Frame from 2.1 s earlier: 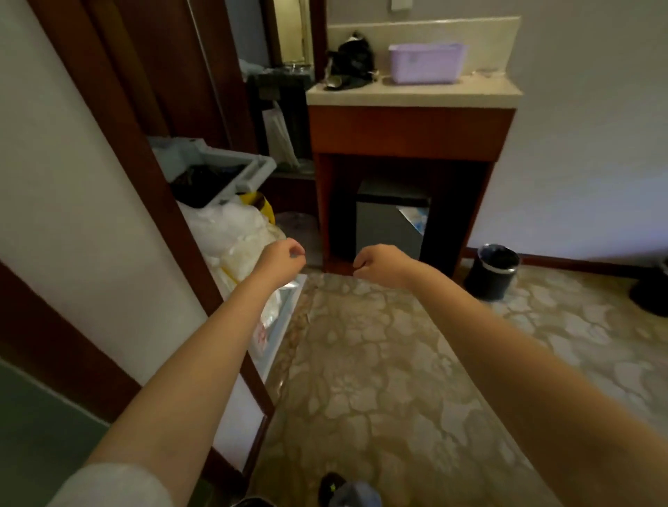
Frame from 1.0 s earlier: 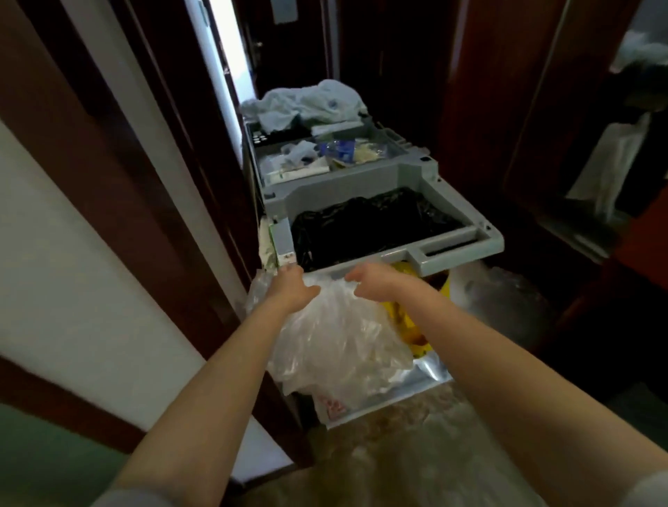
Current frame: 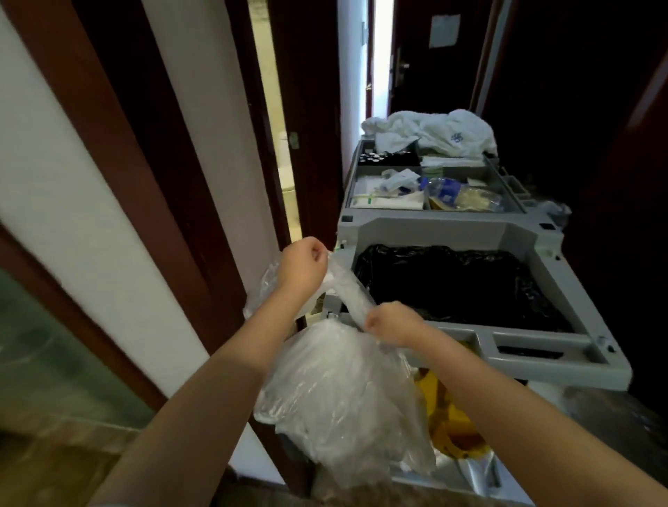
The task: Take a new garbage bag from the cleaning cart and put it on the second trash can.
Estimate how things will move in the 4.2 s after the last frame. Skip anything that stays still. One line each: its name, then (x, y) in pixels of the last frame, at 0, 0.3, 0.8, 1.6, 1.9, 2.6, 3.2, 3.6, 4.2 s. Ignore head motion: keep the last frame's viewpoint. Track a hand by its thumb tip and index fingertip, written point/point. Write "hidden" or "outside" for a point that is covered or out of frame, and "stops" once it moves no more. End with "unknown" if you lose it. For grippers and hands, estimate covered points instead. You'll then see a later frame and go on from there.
clear plastic garbage bag: (334, 280) (291, 338) outside outside outside outside outside outside outside
left hand: (320, 249)/(326, 253) (315, 286)/(317, 290) outside outside outside outside outside outside outside
right hand: (376, 326)/(367, 329) (346, 323)/(340, 290) outside outside outside outside outside outside outside

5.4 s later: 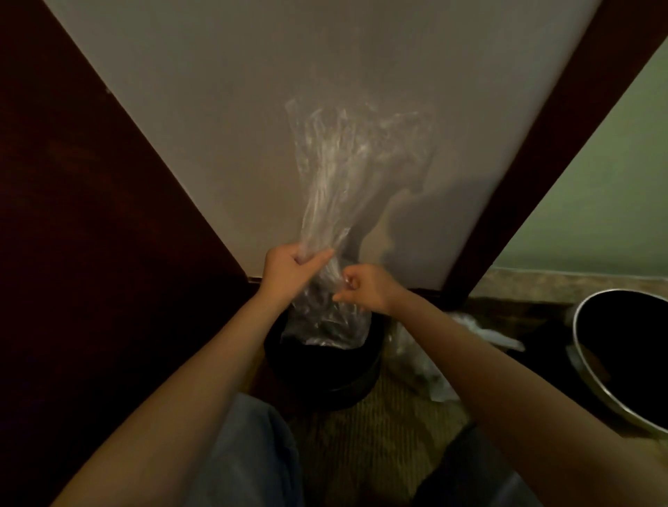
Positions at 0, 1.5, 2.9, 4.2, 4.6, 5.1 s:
clear plastic garbage bag: (332, 230) (318, 291) (315, 305) (335, 309) (326, 318) (330, 312)
left hand: (329, 254)/(302, 269) (299, 268)/(286, 259) (298, 256)/(277, 265) (289, 327)/(289, 323) (323, 343)/(309, 327) (318, 367)/(321, 324)
right hand: (334, 297)/(353, 291) (355, 277)/(369, 262) (348, 282)/(352, 283) (398, 285)/(403, 294) (360, 314)/(363, 286) (361, 365)/(348, 327)

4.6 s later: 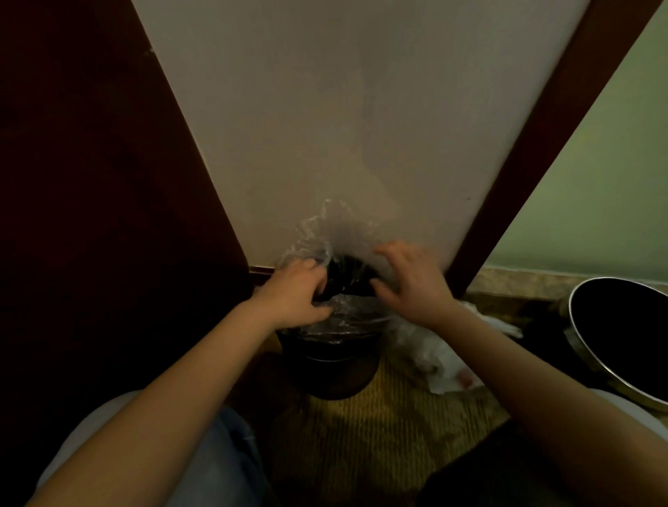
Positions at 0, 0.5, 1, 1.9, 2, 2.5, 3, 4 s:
clear plastic garbage bag: (339, 282) (338, 286) (342, 281) (334, 315) (332, 311) (327, 309) (329, 294) (332, 317)
left hand: (335, 307)/(322, 291) (325, 339)/(328, 300) (329, 309)/(326, 304) (332, 343)/(321, 339) (321, 370)/(315, 336) (317, 300)/(301, 306) (303, 273)/(304, 243) (293, 290)/(279, 306)
right hand: (373, 278)/(376, 254) (369, 337)/(356, 301) (360, 317)/(365, 312) (358, 346)/(364, 335) (360, 371)/(349, 337) (353, 311)/(354, 302) (338, 269)/(342, 242) (358, 298)/(377, 278)

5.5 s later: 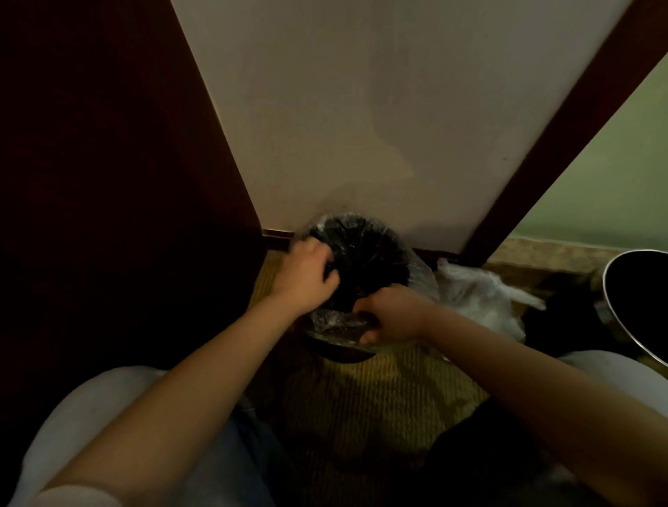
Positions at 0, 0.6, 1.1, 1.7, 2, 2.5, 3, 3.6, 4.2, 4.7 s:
left hand: (336, 268)/(328, 256) (312, 326)/(311, 320) (342, 298)/(335, 307) (317, 302)/(317, 286) (322, 278)/(321, 281) (324, 241)/(325, 243) (307, 252)/(305, 254) (365, 244)/(352, 246) (387, 314)/(388, 318) (380, 321)/(360, 296)
right hand: (359, 334)/(354, 310) (408, 293)/(392, 286) (370, 301)/(357, 292) (370, 281)/(366, 262) (356, 321)/(355, 320) (336, 293)/(338, 306) (368, 235)/(366, 219) (393, 226)/(410, 227) (381, 257)/(394, 260) (385, 252)/(400, 242)

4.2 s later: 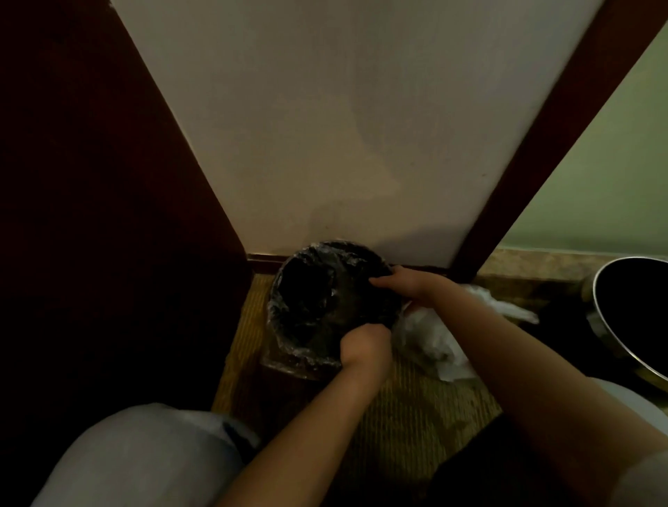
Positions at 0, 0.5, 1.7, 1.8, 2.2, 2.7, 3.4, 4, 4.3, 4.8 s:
black trash can sleeve with silver rim: (628, 322) (628, 322) (628, 322) (628, 322) (587, 326) (566, 326) (577, 332) outside outside (419, 220)
left hand: (376, 339)/(377, 343) (368, 350)/(346, 323) (401, 258)/(391, 255) (442, 240)/(434, 239) (648, 263)/(625, 253) (630, 322)/(616, 278) (592, 356)/(584, 285) outside outside (342, 241)/(312, 119)
right hand: (367, 280)/(381, 280) (369, 275)/(385, 263) (415, 264)/(417, 248) (464, 244)/(468, 233) outside outside outside outside outside (635, 254)/(647, 172)

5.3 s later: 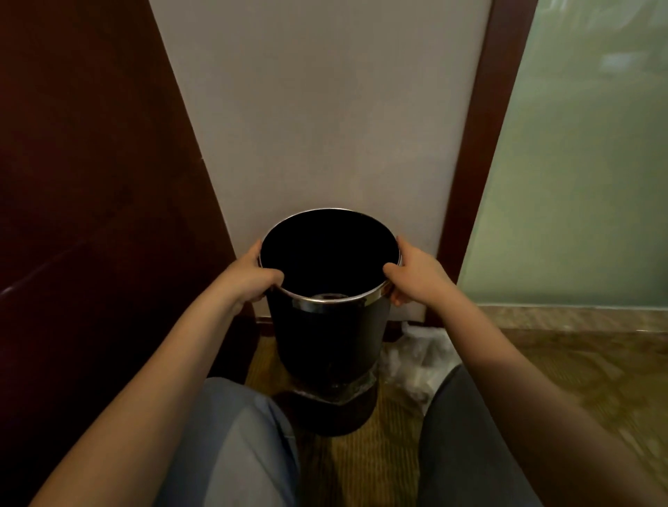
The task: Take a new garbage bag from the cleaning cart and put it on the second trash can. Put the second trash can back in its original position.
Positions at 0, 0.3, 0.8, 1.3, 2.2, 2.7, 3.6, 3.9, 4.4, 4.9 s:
black trash can sleeve with silver rim: (330, 293) (327, 307) (329, 344) (331, 354) (330, 329) (330, 329) hidden hidden hidden hidden
tied white garbage bag: (423, 361) (423, 361) (423, 361) (423, 361) (435, 385) (452, 330) outside outside hidden hidden
left hand: (277, 279)/(283, 242) (280, 291)/(281, 259) (296, 333)/(287, 312) (304, 339)/(292, 328) (428, 343)/(422, 335) (451, 280)/(448, 277) outside outside unknown
right hand: (386, 265)/(383, 248) (378, 278)/(375, 263) (369, 329)/(377, 309) (366, 328)/(376, 329) (449, 355)/(456, 335) (479, 295)/(482, 284) outside unknown

